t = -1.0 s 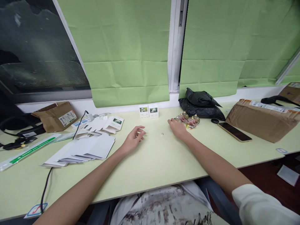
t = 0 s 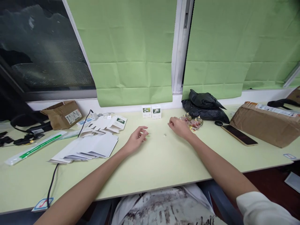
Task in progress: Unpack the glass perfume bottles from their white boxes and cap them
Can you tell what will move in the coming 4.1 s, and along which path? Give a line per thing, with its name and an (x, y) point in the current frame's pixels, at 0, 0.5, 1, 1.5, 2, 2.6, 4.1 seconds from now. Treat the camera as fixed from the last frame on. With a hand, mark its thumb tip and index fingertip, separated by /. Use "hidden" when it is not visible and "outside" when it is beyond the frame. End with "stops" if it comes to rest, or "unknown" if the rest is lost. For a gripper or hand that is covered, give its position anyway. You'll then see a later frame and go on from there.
small dark cap: hidden hidden hidden (171, 127) (163, 128) hidden hidden
right hand: (170, 124)/(171, 125) (172, 132)/(172, 132) (178, 126)/(176, 124) (173, 128)/(171, 125) (167, 129)/(163, 127) (177, 126)/(173, 127) (174, 129)/(175, 130)

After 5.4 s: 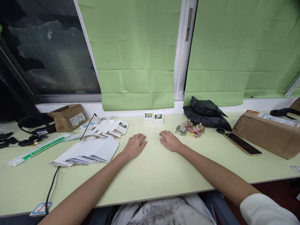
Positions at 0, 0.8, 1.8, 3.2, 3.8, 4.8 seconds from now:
white printed perfume box: (158, 117) (158, 117) (157, 117) (149, 139) (150, 139) (146, 135)
left hand: (146, 141)/(147, 139) (147, 142)/(147, 139) (146, 142)/(147, 139) (152, 147)/(150, 134) (154, 148)/(149, 134) (151, 142)/(145, 131)
right hand: (161, 139)/(160, 136) (159, 133)/(159, 132) (162, 122)/(157, 117) (152, 134)/(152, 134) (153, 137)/(151, 135) (159, 135)/(153, 129)

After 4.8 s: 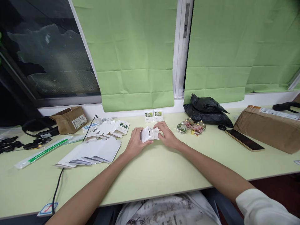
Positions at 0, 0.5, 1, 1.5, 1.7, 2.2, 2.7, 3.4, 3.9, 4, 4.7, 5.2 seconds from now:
white printed perfume box: (147, 134) (147, 135) (148, 137) (148, 138) (148, 138) (149, 138) (149, 138) (146, 138) (136, 127) (136, 129) (142, 131) (143, 131)
left hand: (152, 141)/(145, 130) (152, 142)/(145, 130) (153, 144)/(148, 132) (153, 144)/(148, 131) (153, 144)/(149, 131) (153, 144)/(149, 131) (153, 145)/(149, 132) (148, 146)/(146, 134) (141, 133)/(134, 125) (140, 128)/(134, 125) (141, 131)/(142, 128) (143, 132)/(143, 127)
right hand: (160, 134)/(154, 129) (154, 134)/(158, 140) (153, 136)/(155, 137) (154, 138)/(156, 140) (154, 137)/(156, 140) (155, 137)/(155, 138) (156, 137)/(157, 137) (161, 138)/(165, 138) (166, 134)/(167, 136) (167, 130)/(167, 130) (153, 133)/(152, 134) (154, 133)/(154, 132)

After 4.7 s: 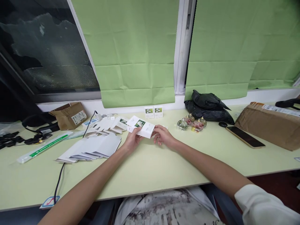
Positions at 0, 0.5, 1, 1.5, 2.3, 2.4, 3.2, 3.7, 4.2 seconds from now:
white printed perfume box: (142, 127) (142, 127) (144, 128) (143, 127) (144, 129) (144, 129) (150, 125) (152, 128) (151, 133)
left hand: (141, 127)/(142, 124) (143, 128)/(143, 123) (143, 126)/(144, 124) (141, 125)/(144, 123) (142, 126)/(143, 124) (142, 127)/(143, 125) (147, 130)/(150, 127) (146, 130)/(149, 127) (144, 127)/(147, 126)
right hand: (153, 130)/(152, 130) (155, 129)/(154, 128) (157, 134)/(153, 130) (155, 133)/(153, 130) (155, 131)/(153, 130) (155, 129)/(154, 130) (157, 128)/(156, 127) stops

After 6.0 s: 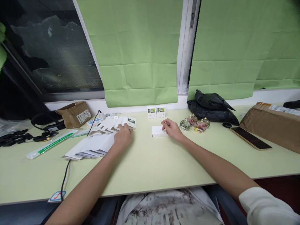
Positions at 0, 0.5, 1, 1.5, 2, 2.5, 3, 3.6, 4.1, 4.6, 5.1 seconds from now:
plain white cardboard insert: (158, 131) (158, 131) (158, 130) (161, 140) (161, 141) (146, 130) (148, 132) (152, 130) (152, 129) (152, 131) (154, 127)
round greenish glass perfume bottle: hidden hidden hidden (158, 131) (158, 131) (164, 126) (164, 127) hidden hidden (165, 126) (165, 126)
left hand: (132, 128)/(127, 126) (140, 132)/(141, 128) (150, 135)/(150, 125) (158, 146)/(156, 143) (157, 145)/(158, 142) (144, 128)/(141, 126) (149, 135)/(147, 129) (149, 130)/(151, 128) (148, 129)/(150, 126) (148, 128)/(150, 126) (150, 131)/(152, 127)
right hand: (163, 124)/(162, 125) (160, 130)/(161, 126) (162, 124)/(162, 122) (158, 136)/(157, 126) (157, 135)/(157, 124) (163, 129)/(167, 121) (163, 131)/(167, 121) (156, 127)/(155, 128) (156, 129)/(157, 130) (157, 132)/(156, 133) (158, 129)/(157, 129)

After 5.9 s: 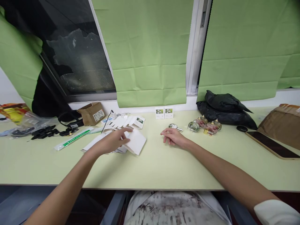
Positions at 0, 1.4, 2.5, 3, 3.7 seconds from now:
plain white cardboard insert: (135, 141) (127, 143) stops
round greenish glass perfume bottle: (172, 128) (173, 128) (164, 140) stops
shiny perfume bottle cap: (180, 130) hidden (168, 132) (175, 120) (175, 130)
left hand: (131, 139)/(133, 132) (157, 140)/(161, 135) (170, 143)/(169, 141) (169, 142)/(167, 141) (169, 142)/(166, 138)
right hand: (162, 133)/(162, 135) (179, 130)/(177, 127) (165, 134)/(167, 134) (173, 123)/(172, 123) (175, 133)/(173, 130)

